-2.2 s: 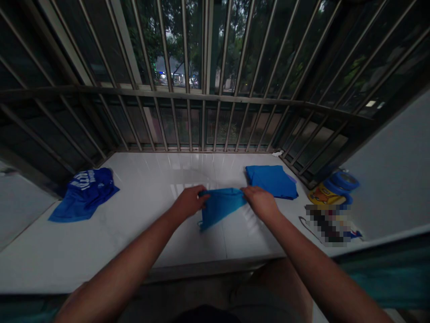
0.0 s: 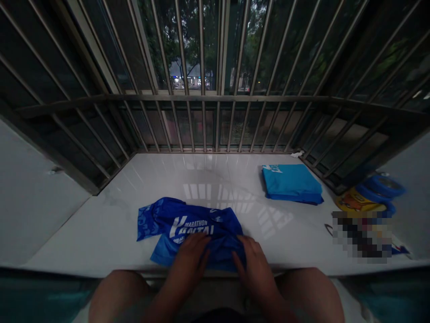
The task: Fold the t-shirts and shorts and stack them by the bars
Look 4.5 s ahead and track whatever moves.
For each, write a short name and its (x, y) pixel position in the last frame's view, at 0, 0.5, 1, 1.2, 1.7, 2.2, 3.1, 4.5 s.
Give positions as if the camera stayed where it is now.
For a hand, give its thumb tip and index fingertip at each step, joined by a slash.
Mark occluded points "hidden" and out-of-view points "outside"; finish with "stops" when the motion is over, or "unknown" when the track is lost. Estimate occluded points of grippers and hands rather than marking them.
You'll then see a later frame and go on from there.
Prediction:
dark blue Yantai marathon t-shirt: (195, 233) (200, 254) (212, 250) (214, 231) (218, 268) (199, 249) (207, 230) (196, 223)
left hand: (206, 254)/(212, 239) (183, 241)/(187, 233) (181, 231)/(172, 234) (172, 199)/(161, 205) (135, 259)/(143, 247) (152, 183)/(150, 175) (165, 214)/(157, 210) (164, 231)/(172, 228)
right hand: (236, 250)/(235, 236) (244, 224)/(240, 222) (271, 212)/(265, 210) (283, 184)/(278, 179) unknown

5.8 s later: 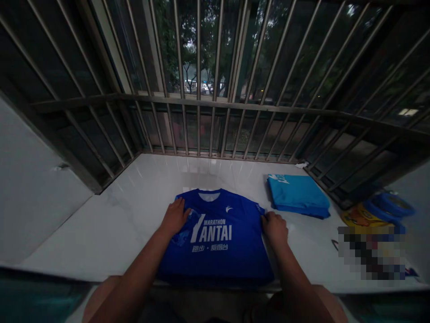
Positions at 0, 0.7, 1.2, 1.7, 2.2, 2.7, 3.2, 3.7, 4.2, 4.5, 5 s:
dark blue Yantai marathon t-shirt: (215, 236) (211, 236) (211, 240) (214, 236) (210, 237) (211, 229) (211, 238) (210, 242) (212, 239) (218, 232) (219, 249)
left hand: (189, 209)/(185, 199) (210, 202)/(210, 201) (235, 203)/(238, 199) (241, 200)/(243, 196) (184, 198)/(178, 200) (192, 177)/(184, 180) (168, 230)/(170, 228) (180, 206)/(178, 202) (184, 203)/(179, 200) (183, 181)/(183, 180) (155, 295)/(171, 287)
right hand: (264, 214)/(268, 215) (239, 249)/(236, 241) (254, 240)/(253, 241) (258, 241)/(257, 241) (240, 200)/(244, 199) (241, 184)/(242, 185) (256, 234)/(250, 234) (246, 211)/(246, 206) (244, 203)/(243, 201) (253, 184)/(251, 182) (276, 287)/(265, 275)

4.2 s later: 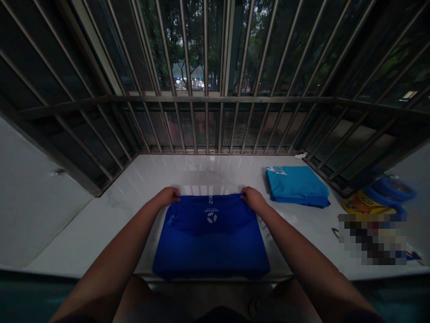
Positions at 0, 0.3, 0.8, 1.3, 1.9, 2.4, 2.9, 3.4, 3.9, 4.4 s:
dark blue Yantai marathon t-shirt: (211, 235) (216, 227) (218, 245) (218, 222) (222, 229) (204, 233) (202, 237) (203, 234) (202, 233) (208, 208)
left hand: (182, 201)/(177, 199) (179, 179)/(179, 179) (156, 292)/(172, 283) (173, 243)/(179, 237) (180, 275)/(186, 260) (171, 261)/(180, 249) (170, 230)/(178, 232) (174, 224)/(180, 222) (166, 237)/(171, 239) (181, 221)/(187, 220)
right hand: (242, 198)/(241, 196) (249, 177)/(247, 176) (276, 278)/(265, 267) (261, 235)/(260, 236) (263, 218)/(267, 218) (185, 253)/(180, 250) (195, 283)/(187, 282) (216, 234)/(213, 237) (198, 281)/(196, 259) (221, 227)/(217, 222)

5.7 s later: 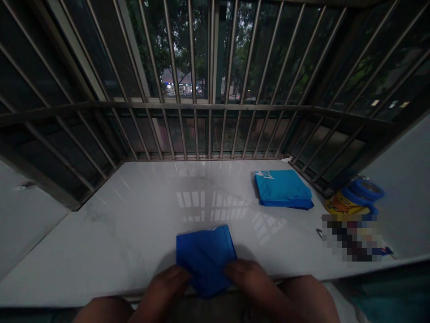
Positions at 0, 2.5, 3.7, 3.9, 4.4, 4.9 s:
dark blue Yantai marathon t-shirt: (206, 257) (281, 187) stops
right hand: (229, 276)/(222, 272) outside (210, 321)/(215, 322) (231, 300)/(232, 308) (223, 301)/(229, 318) (221, 309)/(231, 321)

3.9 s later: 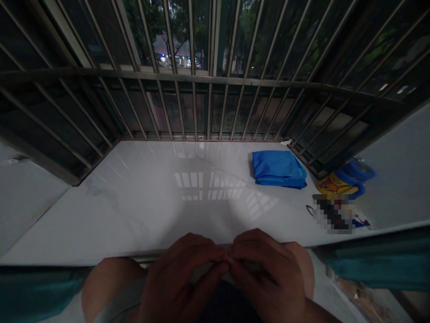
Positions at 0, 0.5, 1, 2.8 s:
left hand: (221, 260)/(226, 256) (221, 263)/(224, 259) (221, 266)/(225, 256) (191, 262)/(192, 267)
right hand: (229, 252)/(230, 258) (222, 252)/(227, 264) (220, 259)/(229, 266) (274, 203)/(272, 203)

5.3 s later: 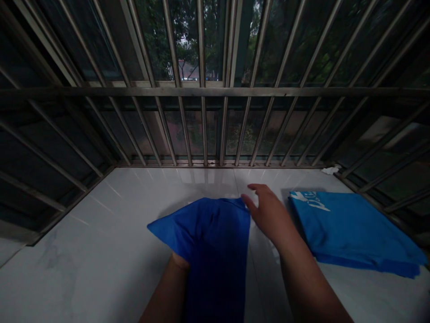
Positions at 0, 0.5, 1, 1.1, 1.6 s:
dark blue Yantai marathon t-shirt: hidden (217, 241) (213, 241) (209, 240) (226, 220)
right hand: (242, 197)/(247, 186) (228, 208)/(229, 219) (214, 250)/(213, 216) (212, 257)/(213, 228) (225, 219)/(228, 214)

